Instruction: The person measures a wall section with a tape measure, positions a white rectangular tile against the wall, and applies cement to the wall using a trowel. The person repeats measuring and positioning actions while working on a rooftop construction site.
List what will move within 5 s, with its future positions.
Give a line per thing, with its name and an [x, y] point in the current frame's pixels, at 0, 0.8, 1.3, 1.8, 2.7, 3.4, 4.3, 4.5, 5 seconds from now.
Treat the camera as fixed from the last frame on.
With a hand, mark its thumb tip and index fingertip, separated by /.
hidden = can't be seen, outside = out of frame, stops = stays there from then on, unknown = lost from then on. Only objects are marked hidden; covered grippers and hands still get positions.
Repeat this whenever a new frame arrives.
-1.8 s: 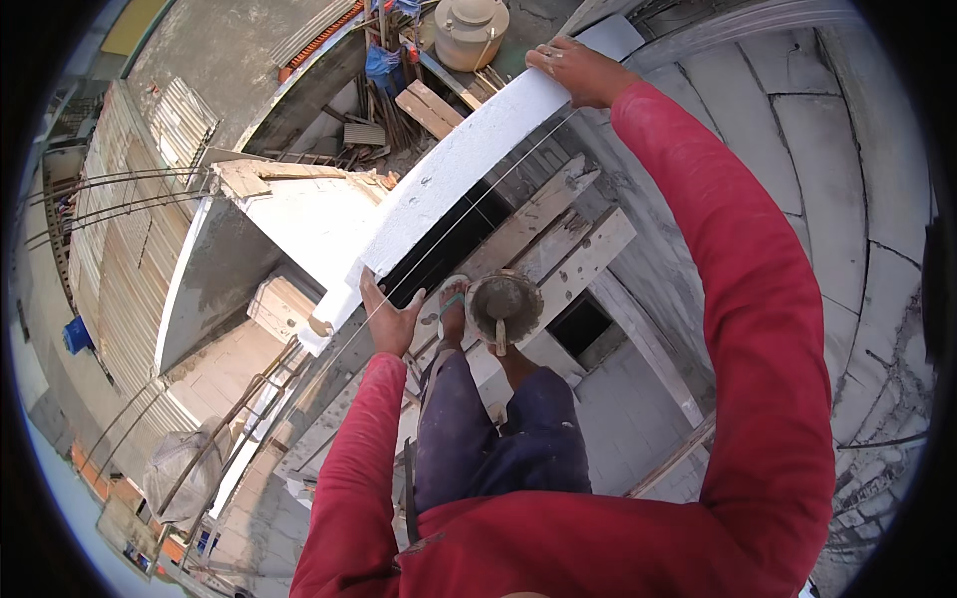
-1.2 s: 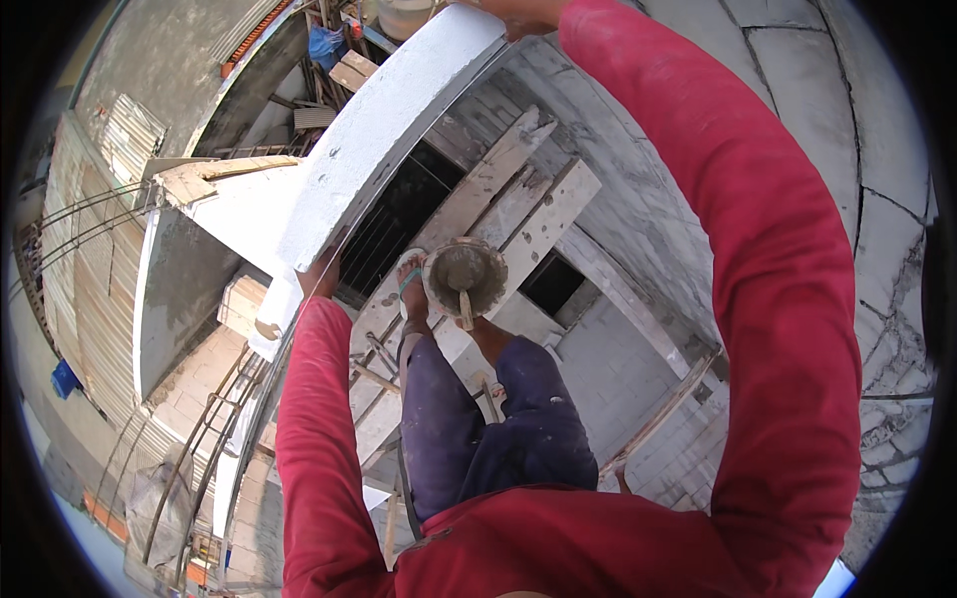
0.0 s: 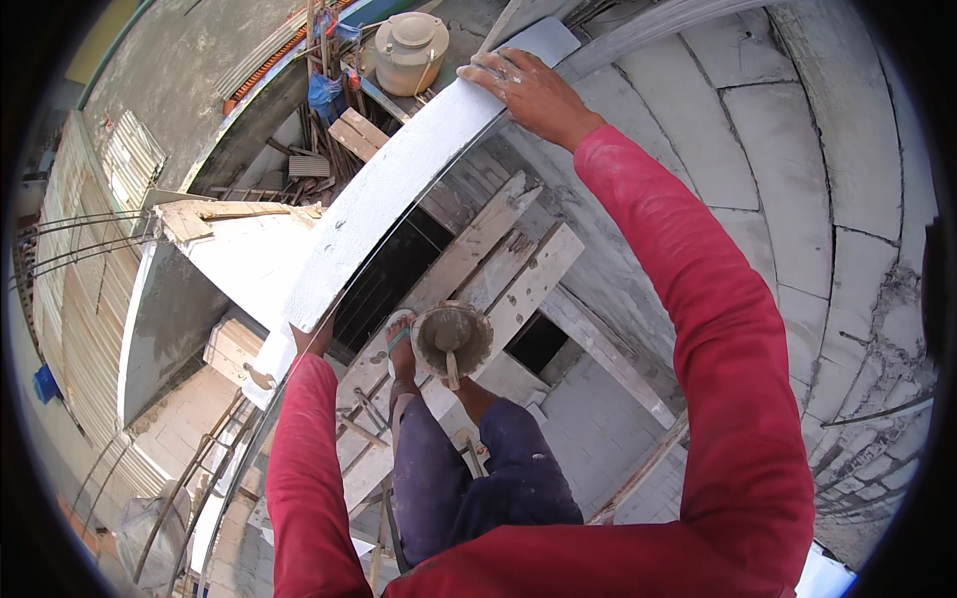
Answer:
white rectangular lightweight concrete block: [396, 167] [391, 179] [375, 184] [374, 194] [383, 195] [390, 182] [374, 188] [366, 194] [380, 192]

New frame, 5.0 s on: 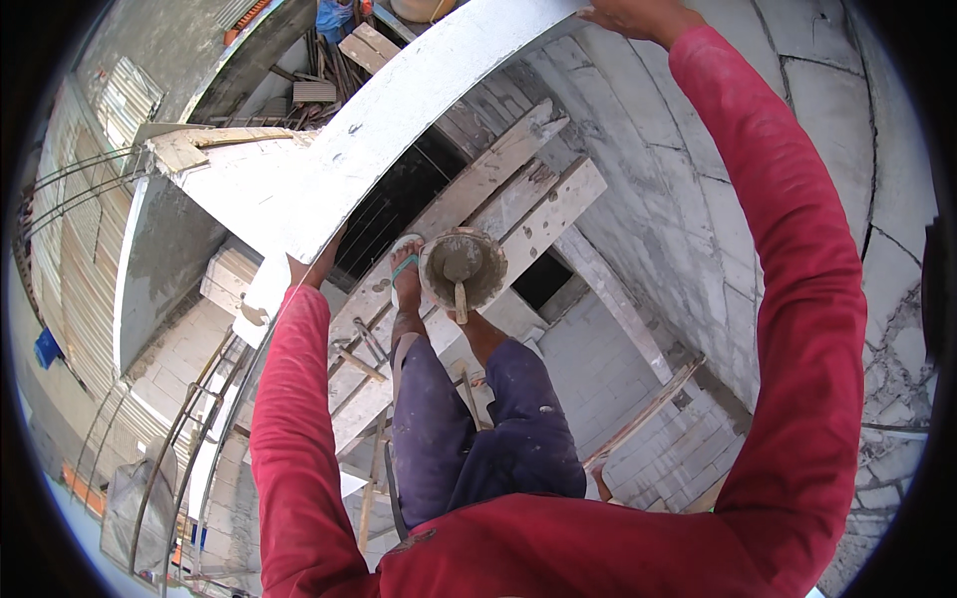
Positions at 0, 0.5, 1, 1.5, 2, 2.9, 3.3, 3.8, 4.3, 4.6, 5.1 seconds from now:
white rectangular lightweight concrete block: [401, 102] [406, 97] [414, 98] [432, 78] [432, 77] [446, 62] [452, 57] [470, 37] [456, 55] [456, 55] [482, 31]
left hand: [329, 228]/[334, 209] [342, 223]/[328, 215] [339, 224]/[329, 211] [332, 207]/[323, 192] [310, 206]/[317, 187] [340, 217]/[317, 194] [345, 224]/[316, 192] [374, 313]/[359, 288] [298, 314]/[266, 289] [303, 311]/[278, 281] [457, 87]/[447, 47]
right hand: outside outside [576, 30]/outside [286, 93]/[325, 125] [288, 103]/[328, 129] [315, 109]/[331, 90] [353, 130]/[358, 93] [375, 122]/[381, 78] [586, 255]/[601, 223] [618, 320]/[630, 299] [660, 282]/[663, 267]

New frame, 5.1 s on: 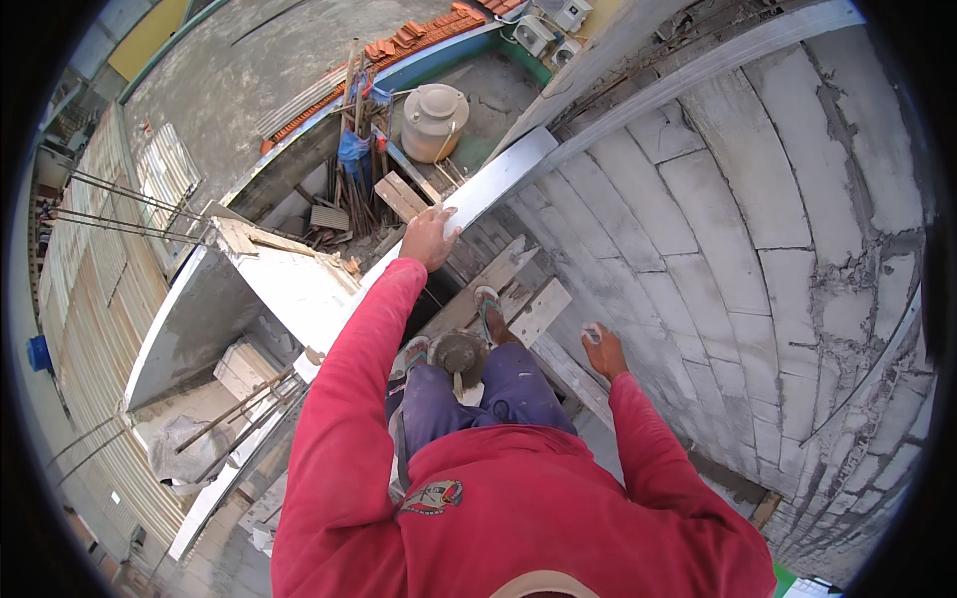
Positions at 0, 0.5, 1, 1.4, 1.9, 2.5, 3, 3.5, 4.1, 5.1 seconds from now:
left hand: [456, 229]/[451, 208] [453, 230]/[452, 189] [455, 230]/[453, 190] [458, 230]/[455, 189] [458, 230]/[455, 192] [460, 227]/[456, 189] [458, 232]/[454, 191] [459, 230]/[455, 189] [459, 233]/[456, 189] [478, 242]/[470, 204]
right hand: [583, 334]/[586, 326] [570, 194]/[568, 186] [547, 202]/[547, 199] [526, 192]/[526, 189] [476, 155]/[478, 169] [482, 152]/[487, 167] [493, 162]/[495, 180] [545, 243]/[550, 255] [551, 259]/[552, 266] [562, 259]/[563, 268]

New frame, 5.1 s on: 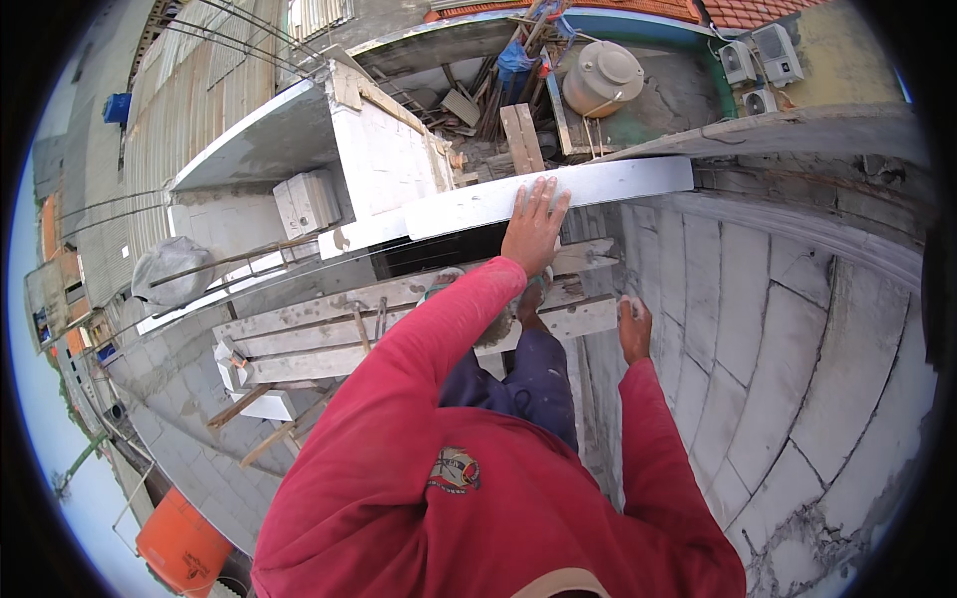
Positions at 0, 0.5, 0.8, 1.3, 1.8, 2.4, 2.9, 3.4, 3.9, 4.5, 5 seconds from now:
left hand: [553, 232]/[567, 191] [477, 279]/[480, 257] [562, 240]/[561, 227] [556, 265]/[549, 250] [456, 303]/[448, 292] [412, 334]/[402, 322] [416, 342]/[406, 330] [419, 340]/[408, 327] [395, 253]/[395, 246] [392, 242]/[397, 235] [412, 232]/[415, 225]
right hand: [625, 300]/[620, 309] [678, 255]/[676, 253] [693, 208]/[691, 205] [670, 198]/[667, 189] [672, 196]/[668, 188] [671, 181]/[669, 174] [661, 179]/[656, 178] [672, 183]/[666, 184] [673, 255]/[669, 250] [696, 191]/[692, 188] [704, 174]/[696, 173]

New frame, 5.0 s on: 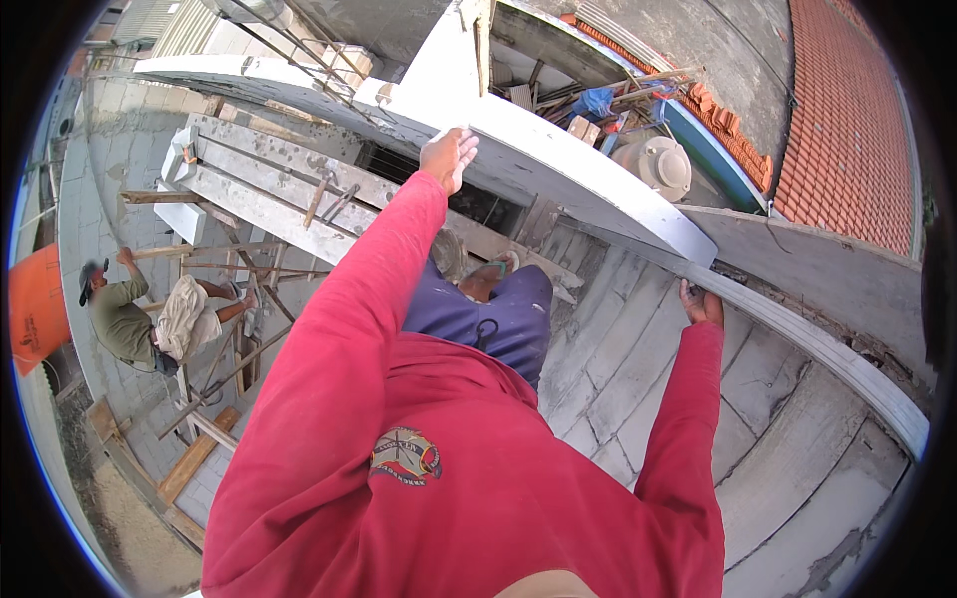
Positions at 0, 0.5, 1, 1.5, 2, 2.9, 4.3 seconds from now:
left hand: [460, 128]/[461, 127] [470, 127]/[467, 125] [463, 125]/[460, 124] [463, 126]/[459, 125] [467, 126]/[463, 124] [467, 125]/[465, 124] [279, 262]/[283, 263]
right hand: [710, 272]/[703, 268] [718, 271]/[713, 267] [710, 269]/[708, 267] [711, 266]/[709, 264] [713, 263]/[710, 262] [712, 264]/[708, 263] [459, 378]/[462, 381]

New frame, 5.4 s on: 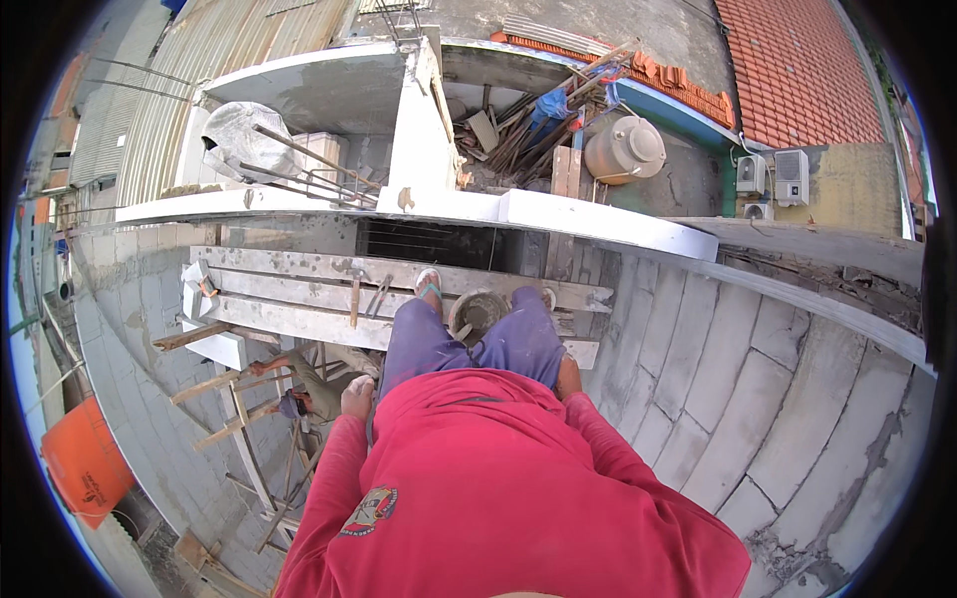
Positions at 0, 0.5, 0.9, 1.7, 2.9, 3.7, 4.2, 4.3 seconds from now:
left hand: [370, 384]/[369, 381] [367, 435]/[366, 435] [366, 416]/[365, 417] [369, 412]/[367, 411] [428, 321]/[424, 313] [556, 360]/[562, 353] [541, 326]/[545, 314] [532, 323]/[538, 312]

